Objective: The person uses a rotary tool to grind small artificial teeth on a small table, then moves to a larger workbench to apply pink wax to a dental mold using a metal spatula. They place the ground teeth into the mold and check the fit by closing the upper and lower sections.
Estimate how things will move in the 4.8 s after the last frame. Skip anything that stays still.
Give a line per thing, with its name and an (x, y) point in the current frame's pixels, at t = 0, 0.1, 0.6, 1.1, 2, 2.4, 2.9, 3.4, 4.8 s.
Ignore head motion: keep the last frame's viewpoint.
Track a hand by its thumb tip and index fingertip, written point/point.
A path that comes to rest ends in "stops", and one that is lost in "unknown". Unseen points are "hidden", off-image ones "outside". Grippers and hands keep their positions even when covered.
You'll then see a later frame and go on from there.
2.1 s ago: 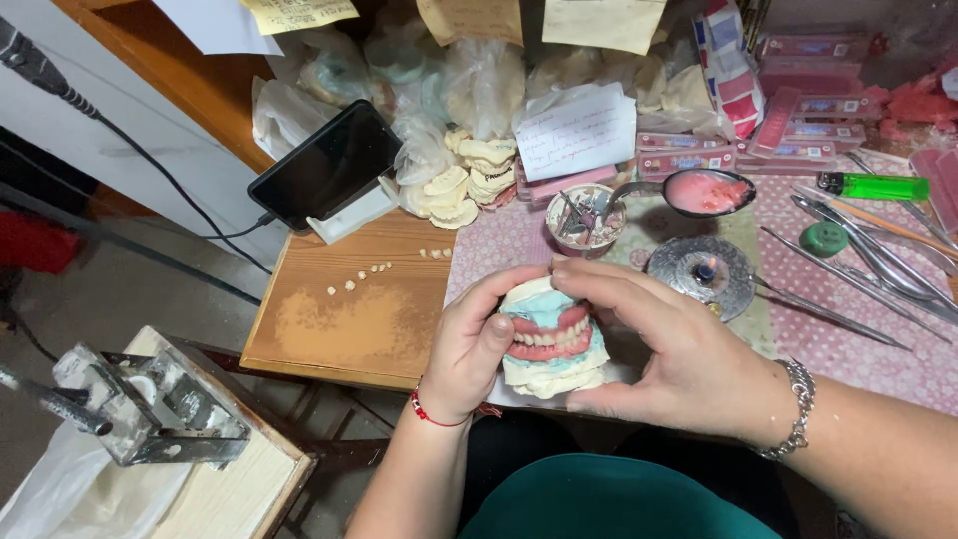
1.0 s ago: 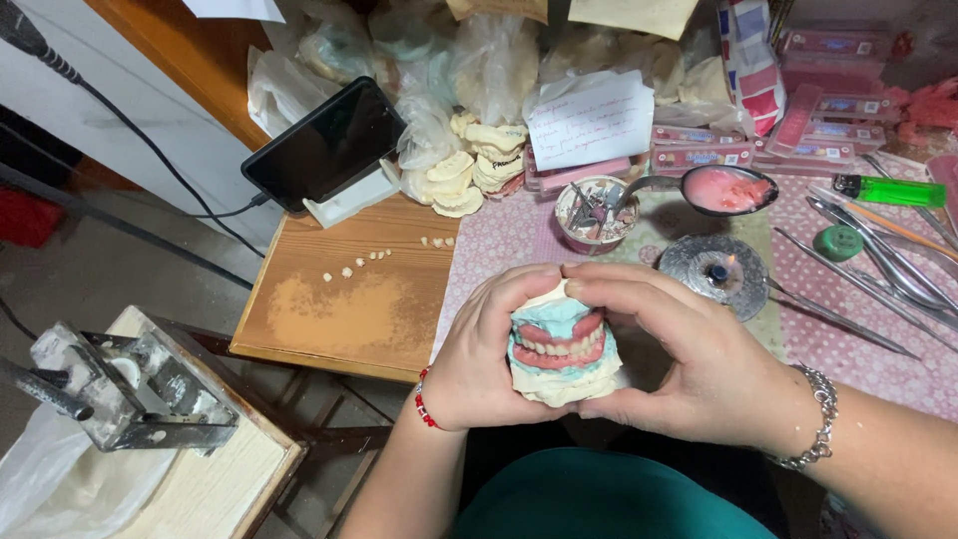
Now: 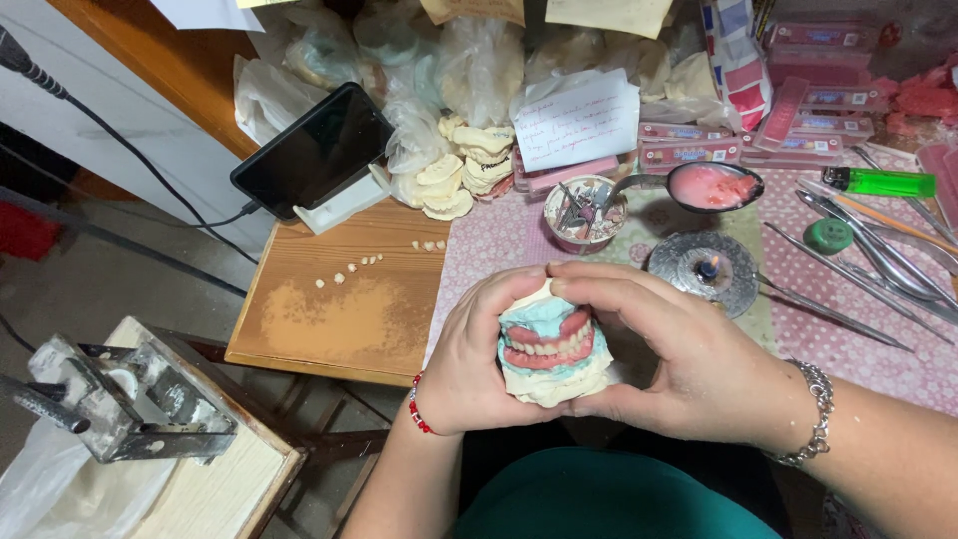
dental mold with pink wax dentures on a hinged articulator: (551, 346) (552, 347) (551, 334) (558, 327) (551, 297) stops
small artificial tooth: (379, 256) (379, 256) (379, 256) (379, 256) (379, 256) (379, 256) (379, 256) hidden (604, 427)
left hand: (575, 400)/(538, 281) (576, 399)/(537, 281) (540, 447)/(529, 266) (518, 367)/(541, 264) (497, 258)/(523, 215) (389, 268)/(407, 230) (296, 261)/(303, 250) (377, 245)/(378, 246) (606, 454)/(607, 434)
right hand: (578, 408)/(560, 291) (578, 408)/(560, 290) (581, 397)/(564, 270) (600, 380)/(612, 356) (604, 358)/(618, 346) (653, 382)/(648, 355) (736, 359)/(713, 338) (729, 347)/(705, 335) (610, 435)/(609, 444)

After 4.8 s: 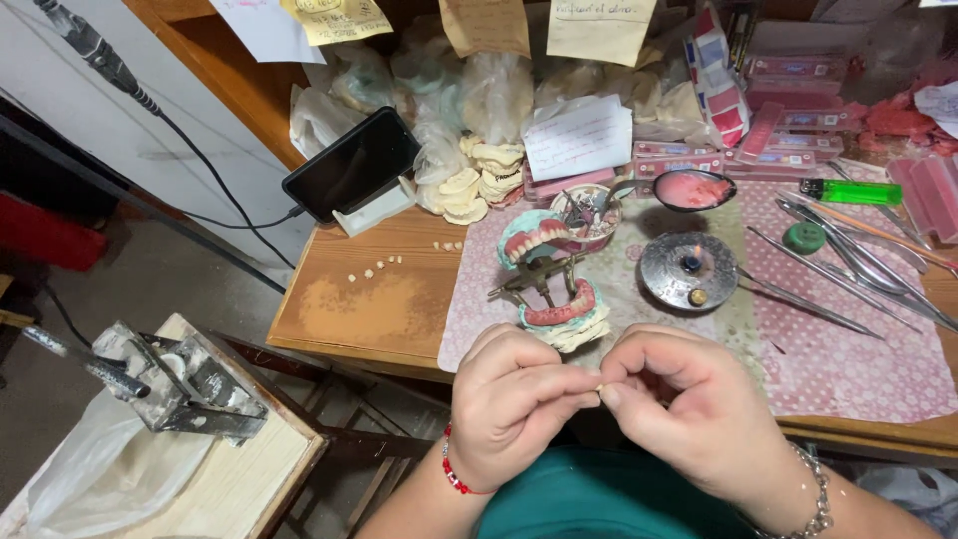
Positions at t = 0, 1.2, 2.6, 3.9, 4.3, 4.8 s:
small artificial tooth: (599, 389) hidden outside outside stops
left hand: (595, 393)/(595, 377) outside outside outside stops
right hand: (602, 389)/(602, 399) outside outside outside outside outside

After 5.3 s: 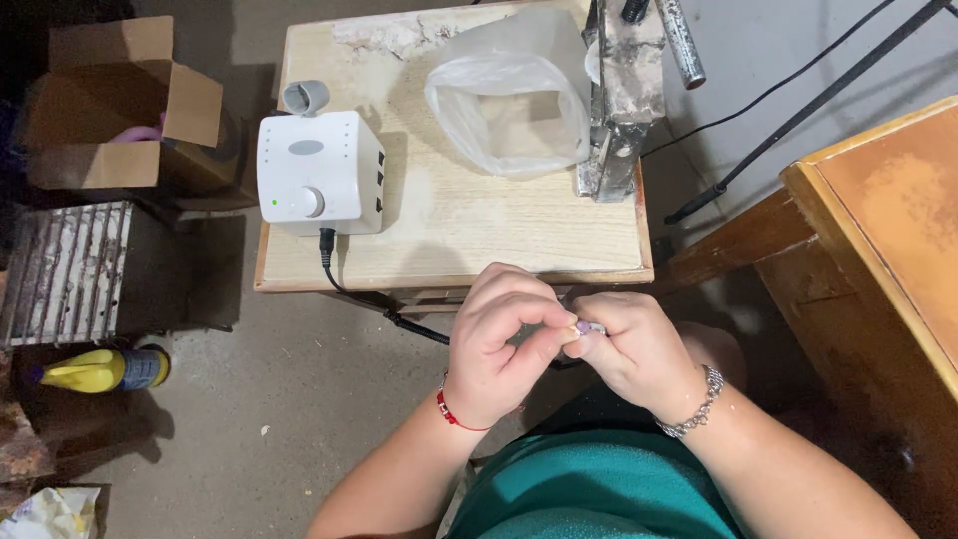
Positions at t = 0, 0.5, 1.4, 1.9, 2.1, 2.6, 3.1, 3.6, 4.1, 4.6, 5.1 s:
black corded rotary tool handpiece: (594, 329) (597, 329) (599, 331) (599, 335) (615, 331) (641, 330) (626, 321) (508, 258) (442, 212) hidden hidden
left hand: (575, 325)/(572, 322) (578, 325)/(572, 322) (576, 334)/(571, 339) (581, 336)/(578, 335) (573, 336)/(574, 335) (571, 339)/(580, 335) (554, 347)/(556, 337) (374, 229)/(382, 226) (367, 241)/(374, 235) (636, 269)/(642, 254) outside
right hand: (562, 330)/(588, 344) (567, 325)/(583, 340) (571, 328)/(591, 336) (568, 333)/(588, 348) (574, 344)/(596, 343) (585, 337)/(586, 341) (583, 326)/(580, 328) (496, 287)/(518, 266) (428, 229)/(432, 220) outside outside

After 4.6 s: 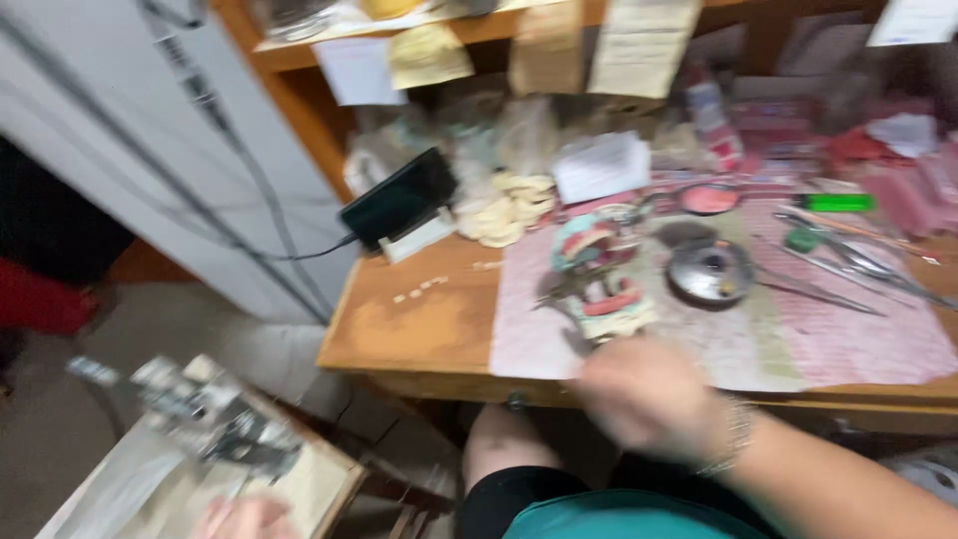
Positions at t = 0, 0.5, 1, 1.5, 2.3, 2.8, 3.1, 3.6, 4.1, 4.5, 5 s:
dental mold with pink wax dentures on a hinged articulator: (599, 284) (599, 284) (599, 284) (599, 284) (592, 300) stops
metal wax spatula: (820, 293) (821, 283) (823, 291) (801, 278) (782, 279) stops
left hand: (317, 503)/(309, 492) (492, 305)/(485, 311) (483, 298)/(477, 306) (469, 297)/(485, 292) (608, 336)/(616, 287) (611, 344)/(613, 297) stops
right hand: (603, 386)/(572, 381) (850, 304)/(836, 306) (791, 305)/(778, 290) (804, 289)/(778, 282) (794, 294)/(769, 286) stops

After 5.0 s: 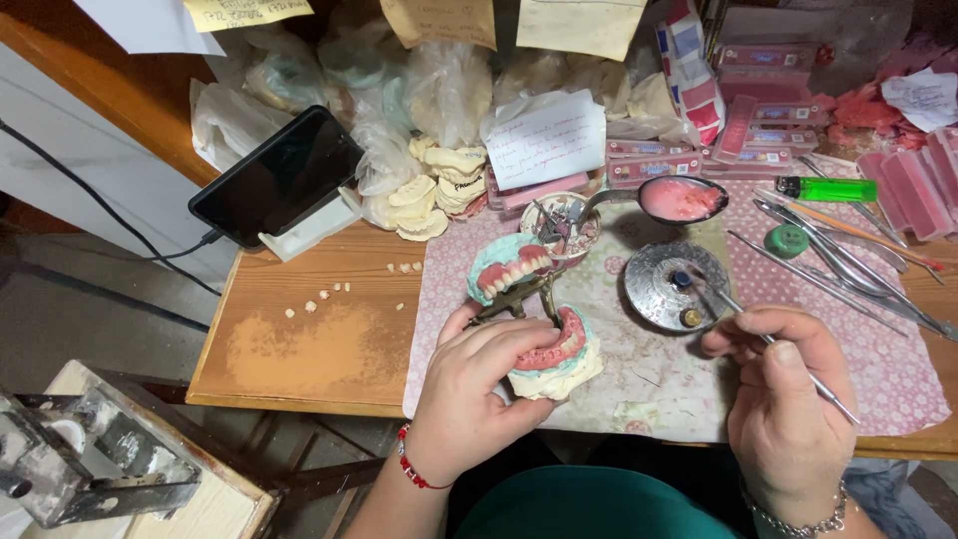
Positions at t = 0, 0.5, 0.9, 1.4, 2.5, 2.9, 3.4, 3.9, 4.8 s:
metal wax spatula: (774, 344) (626, 434) (620, 426) (618, 426) (618, 427) (618, 427) (810, 282) (801, 274) (775, 333)
right hand: (779, 348)/(751, 325) (635, 476)/(603, 417) (630, 463)/(598, 412) (631, 462)/(600, 413) (638, 462)/(598, 418) (639, 467)/(603, 415) (802, 286)/(774, 253) (783, 276)/(765, 250) (765, 320)/(747, 308)

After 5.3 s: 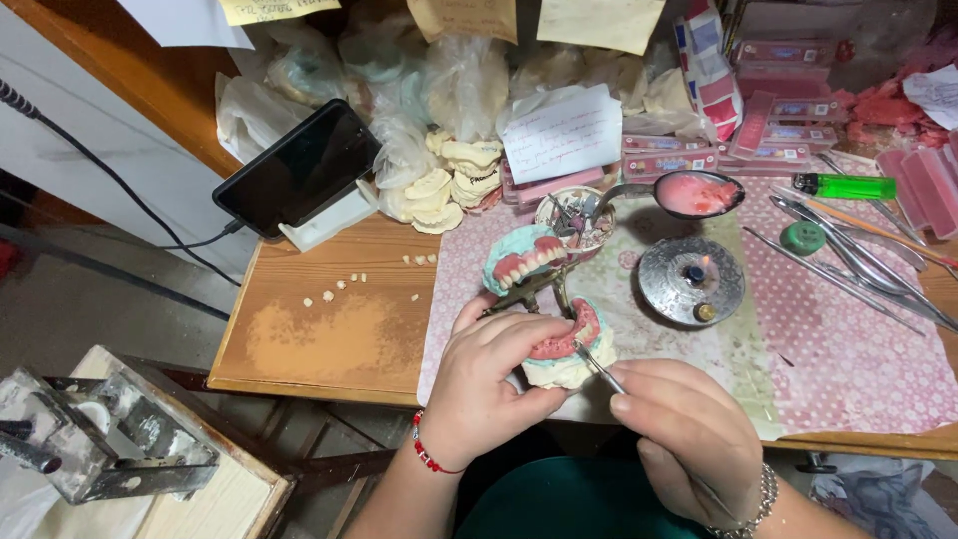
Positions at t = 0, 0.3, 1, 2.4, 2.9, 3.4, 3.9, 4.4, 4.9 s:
small artificial tooth: (415, 296) (415, 296) (415, 296) hidden hidden (549, 334) (555, 347) hidden hidden
metal wax spatula: (647, 424) (643, 419) (846, 280) hidden (824, 312) stops
left hand: (566, 388)/(568, 331) (563, 387)/(568, 332) (554, 386)/(567, 332) (415, 295)/(413, 296) (449, 315)/(454, 304) (531, 340)/(546, 328) (548, 345)/(552, 338) (568, 335)/(528, 345) (535, 352)/(532, 321)
right hand: (654, 447)/(620, 407) (650, 444)/(616, 407) (816, 268)/(804, 248) unknown

